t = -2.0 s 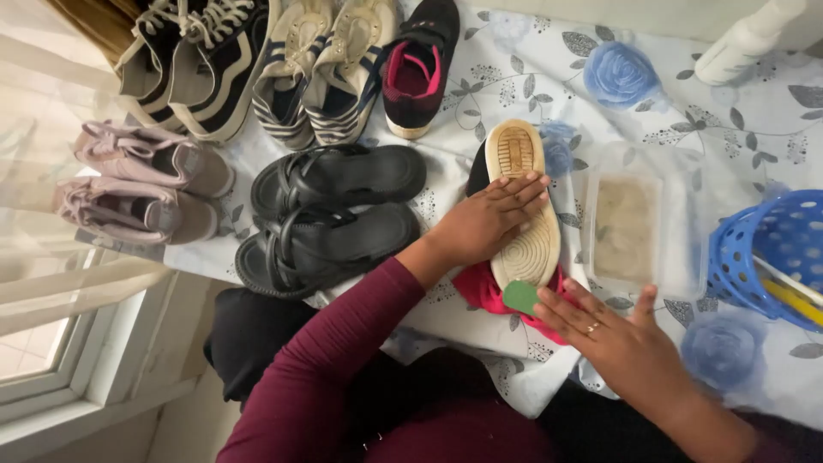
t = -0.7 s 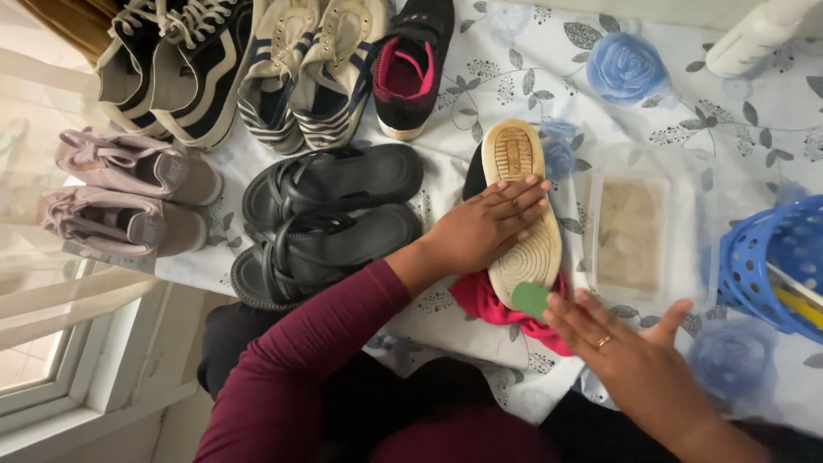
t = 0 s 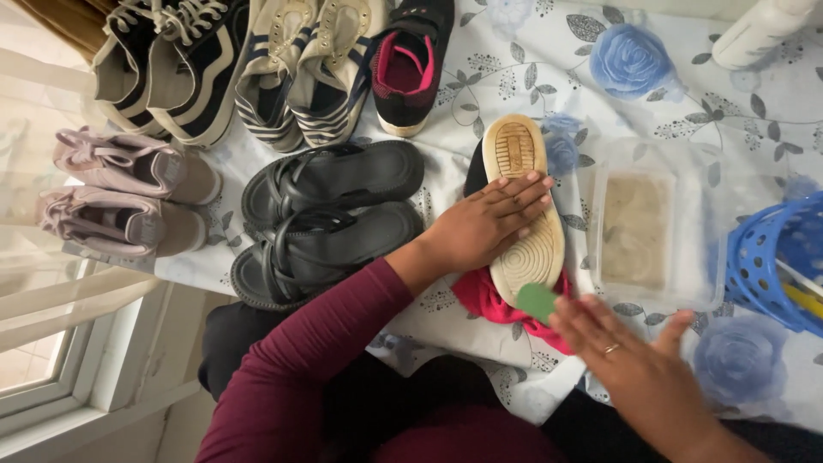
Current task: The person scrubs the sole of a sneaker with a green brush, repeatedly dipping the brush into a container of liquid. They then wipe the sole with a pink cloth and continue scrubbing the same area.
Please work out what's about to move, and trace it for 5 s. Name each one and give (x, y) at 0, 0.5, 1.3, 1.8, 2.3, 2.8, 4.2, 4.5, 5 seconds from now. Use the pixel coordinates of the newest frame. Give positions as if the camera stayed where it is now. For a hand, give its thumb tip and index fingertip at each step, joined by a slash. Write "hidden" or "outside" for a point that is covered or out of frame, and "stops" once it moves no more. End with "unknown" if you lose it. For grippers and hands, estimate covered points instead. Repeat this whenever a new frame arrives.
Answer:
green scrub brush: (539, 304) (552, 297) (561, 297) (569, 287) (566, 271) (562, 288) (547, 306) (547, 307) (560, 298)
right hand: (627, 369)/(564, 313) (609, 365)/(566, 312) (635, 374)/(581, 316) (619, 352)/(585, 306) (611, 341)/(579, 287) (602, 369)/(577, 303) (656, 363)/(566, 321) (661, 364)/(565, 322) (602, 396)/(581, 313)

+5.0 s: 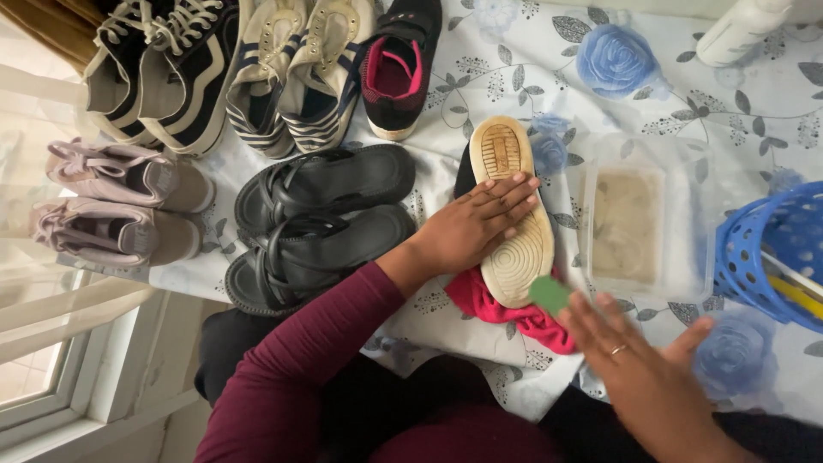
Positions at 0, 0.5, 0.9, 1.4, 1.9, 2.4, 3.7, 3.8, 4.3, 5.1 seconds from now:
green scrub brush: (550, 296) (552, 298) (547, 301) (555, 294) (550, 288) (538, 309) (544, 298) (553, 286) (523, 287) (502, 298)
right hand: (595, 392)/(570, 310) (565, 424)/(581, 300) (596, 388)/(567, 311) (575, 396)/(575, 305) (600, 376)/(569, 304) (619, 385)/(562, 315) (595, 377)/(560, 309) (614, 383)/(572, 296) (618, 338)/(543, 296) (562, 361)/(524, 303)

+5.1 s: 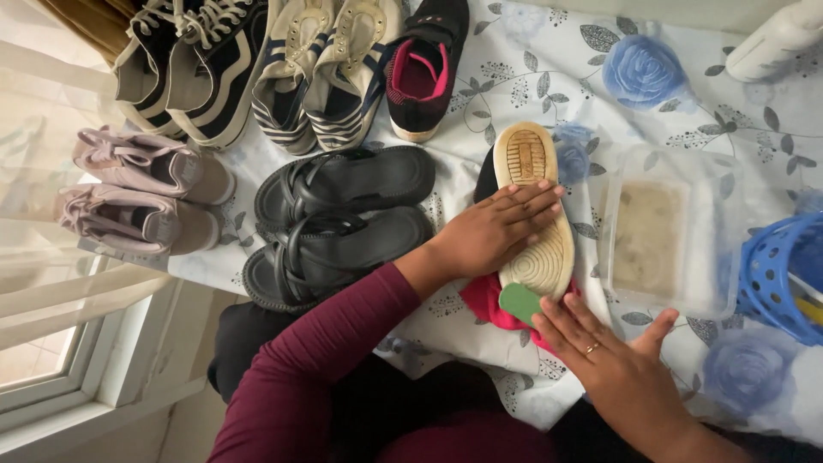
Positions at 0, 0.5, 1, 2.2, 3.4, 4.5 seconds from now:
green scrub brush: (522, 304) (541, 287) (528, 283) (549, 280) (551, 284) (540, 298)
right hand: (579, 371)/(546, 310) (590, 349)/(555, 303) (576, 343)/(542, 297) (623, 349)/(559, 301) (615, 356)/(561, 302) (618, 360)/(557, 310)

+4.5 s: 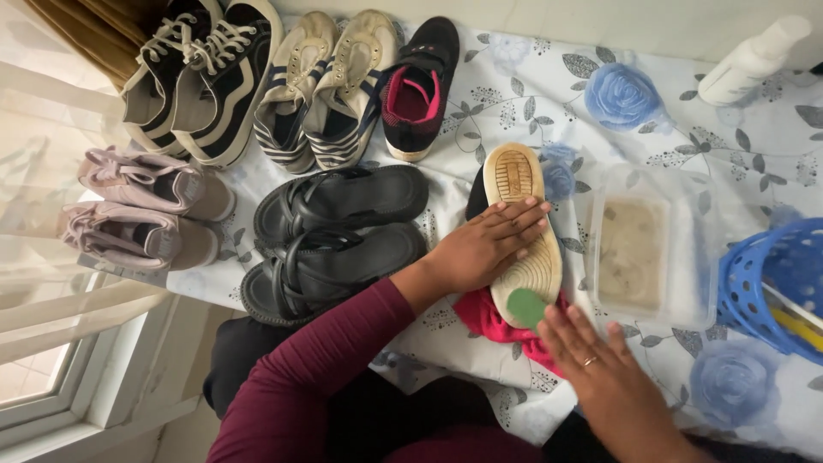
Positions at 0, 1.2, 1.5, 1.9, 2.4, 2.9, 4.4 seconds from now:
green scrub brush: (529, 310) (539, 295) (537, 293) (525, 298) (540, 294) (532, 305) (517, 307)
right hand: (605, 371)/(545, 321) (617, 364)/(549, 311) (597, 363)/(544, 311) (601, 358)/(539, 311) (609, 366)/(550, 311) (593, 371)/(544, 323) (585, 354)/(532, 319)

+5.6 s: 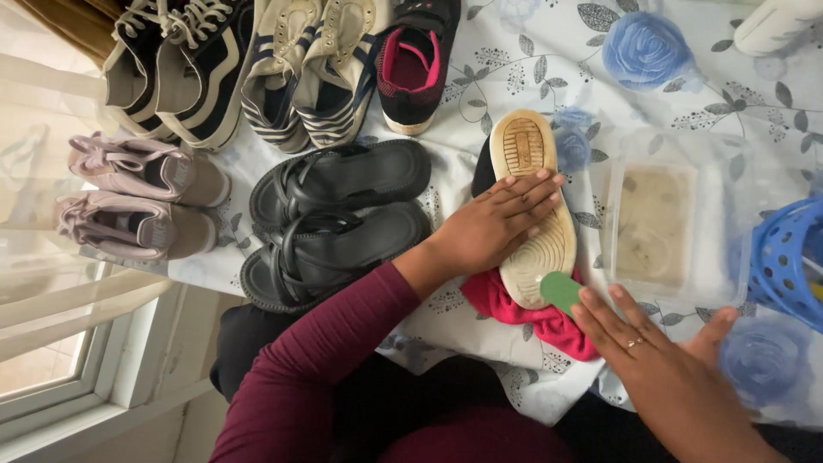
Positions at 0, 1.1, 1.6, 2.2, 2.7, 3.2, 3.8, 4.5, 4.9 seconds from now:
green scrub brush: (562, 293) (541, 276) (555, 282) (546, 306) (535, 279) (527, 280) (531, 302) (553, 303) (562, 293)
right hand: (677, 363)/(586, 298) (602, 353)/(561, 291) (713, 309)/(589, 284) (695, 337)/(573, 307) (620, 348)/(554, 291) (604, 330)/(544, 294) (617, 341)/(547, 315) (664, 361)/(578, 310) (624, 370)/(586, 304)

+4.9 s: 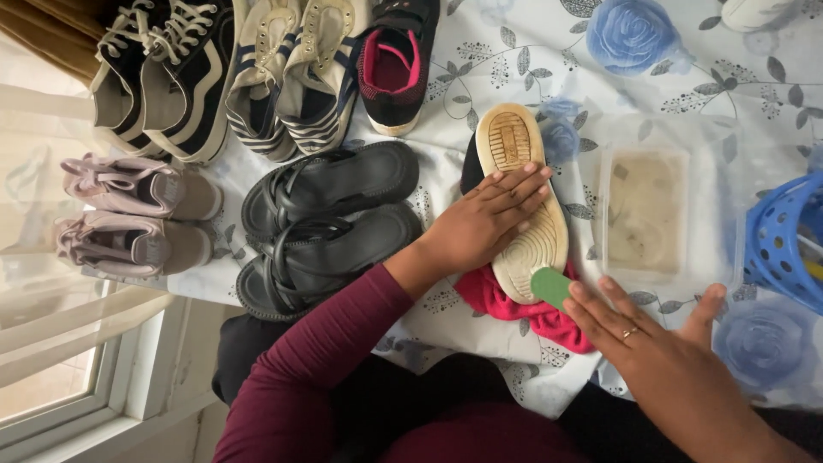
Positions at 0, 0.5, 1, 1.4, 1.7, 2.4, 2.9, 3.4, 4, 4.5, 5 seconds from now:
green scrub brush: (553, 288) (554, 291) (554, 292) (554, 296) (563, 283) (564, 282) (566, 275) (560, 289) (559, 274) (552, 263) (547, 256)
right hand: (621, 363)/(575, 299) (609, 367)/(578, 298) (617, 357)/(576, 303) (614, 360)/(574, 309) (645, 354)/(586, 297) (619, 373)/(585, 297) (623, 349)/(582, 295) (619, 352)/(580, 303) (625, 348)/(579, 294) (629, 331)/(569, 282) (644, 322)/(561, 277)

